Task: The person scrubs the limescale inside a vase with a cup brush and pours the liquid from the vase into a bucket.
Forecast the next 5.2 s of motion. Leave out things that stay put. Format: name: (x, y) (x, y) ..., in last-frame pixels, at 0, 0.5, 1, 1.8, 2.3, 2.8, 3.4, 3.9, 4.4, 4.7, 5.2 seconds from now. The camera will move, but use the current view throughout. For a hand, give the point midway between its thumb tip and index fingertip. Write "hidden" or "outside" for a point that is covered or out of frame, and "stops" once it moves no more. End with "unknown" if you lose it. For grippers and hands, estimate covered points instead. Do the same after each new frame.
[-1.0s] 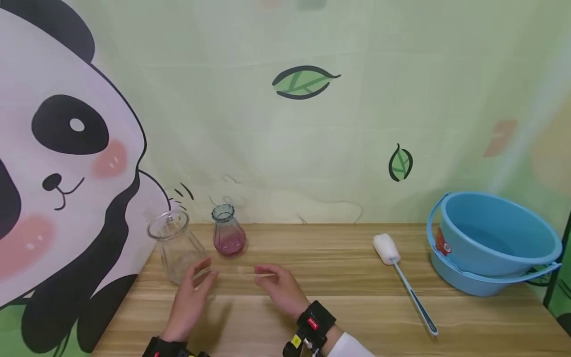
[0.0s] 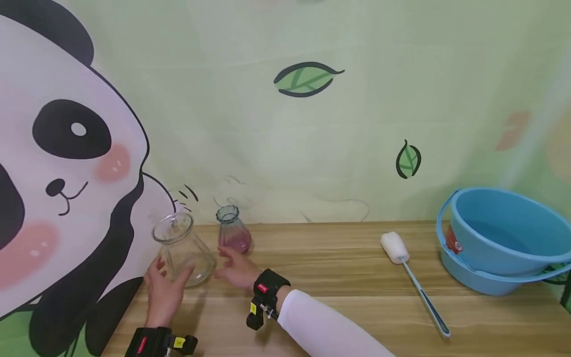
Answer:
clear glass vase: (185, 251) (185, 251) (185, 250) (185, 254) (205, 259) (227, 261) (262, 257) (298, 256) (321, 259) (326, 260) (330, 262)
left hand: (181, 253) (185, 244) (188, 244) (195, 250) (212, 260) (231, 259) (265, 252) (298, 252) (317, 258) (322, 258) (324, 259)
right hand: (218, 253) (213, 247) (209, 250) (212, 256) (222, 262) (239, 264) (269, 261) (301, 261) (321, 263) (325, 264) (327, 265)

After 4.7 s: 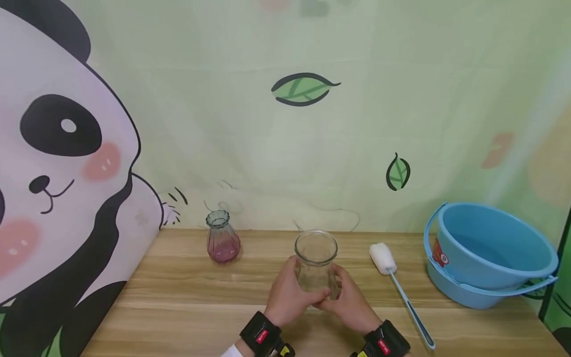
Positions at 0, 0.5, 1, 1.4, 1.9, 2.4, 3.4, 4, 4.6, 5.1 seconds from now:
clear glass vase: (317, 268) (321, 270) (320, 269) (320, 269) (319, 269) (322, 271) (331, 278) stops
white sponge cup brush with blue handle: (401, 292) (401, 292) (401, 292) (401, 292) (401, 292) (401, 292) (401, 292) (401, 292) (400, 291) (408, 281)
right hand: (315, 272) (317, 273) (319, 274) (319, 274) (319, 273) (320, 277) (370, 275) (388, 289) (393, 295) (402, 283)

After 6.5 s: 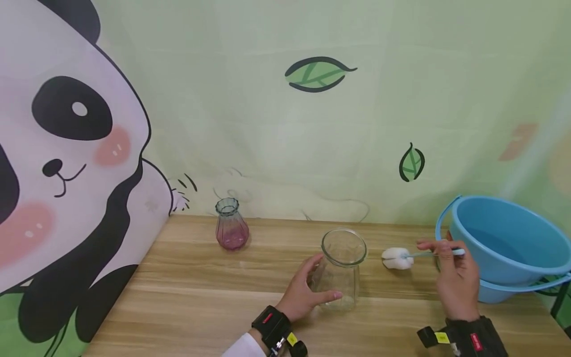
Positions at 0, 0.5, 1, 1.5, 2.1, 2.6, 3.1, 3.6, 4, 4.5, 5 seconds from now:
white sponge cup brush with blue handle: (424, 255) (430, 260) (435, 240) (432, 226) (387, 235) (374, 239) (360, 244) (350, 256) stops
right hand: (422, 240) (434, 238) (462, 232) (471, 222) (416, 221) (394, 224) (370, 224) (349, 223) stops

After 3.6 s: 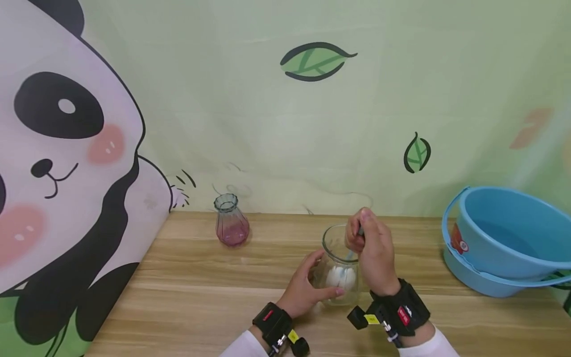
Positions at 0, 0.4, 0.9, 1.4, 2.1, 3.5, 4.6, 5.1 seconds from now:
right hand: (350, 220) (346, 219) (345, 222) (346, 223) (372, 217) (343, 224) (367, 219) (351, 220)

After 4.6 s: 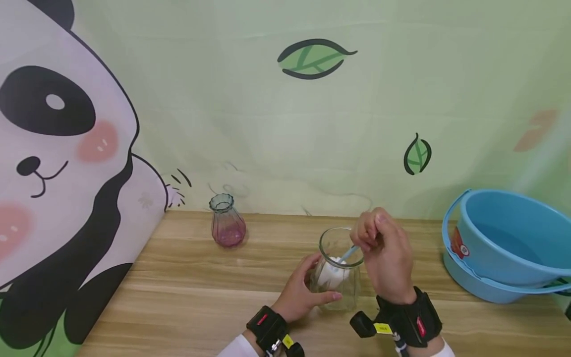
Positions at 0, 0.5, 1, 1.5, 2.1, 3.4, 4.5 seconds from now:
white sponge cup brush with blue handle: (352, 250) (342, 254) (338, 256) (343, 252) (349, 250) stops
right hand: (365, 223) (349, 223) (337, 226) (351, 223) (357, 225) (345, 223) (344, 225)

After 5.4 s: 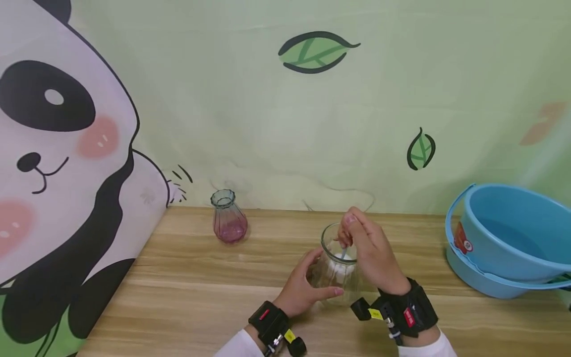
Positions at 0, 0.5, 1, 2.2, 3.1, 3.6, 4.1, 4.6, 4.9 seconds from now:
white sponge cup brush with blue handle: (344, 250) (355, 247) (357, 249) (351, 254) (351, 258) (349, 259) (350, 257) stops
right hand: (338, 222) (357, 220) (359, 223) (344, 220) (345, 222) (341, 223) (342, 224) (363, 219) (353, 219)

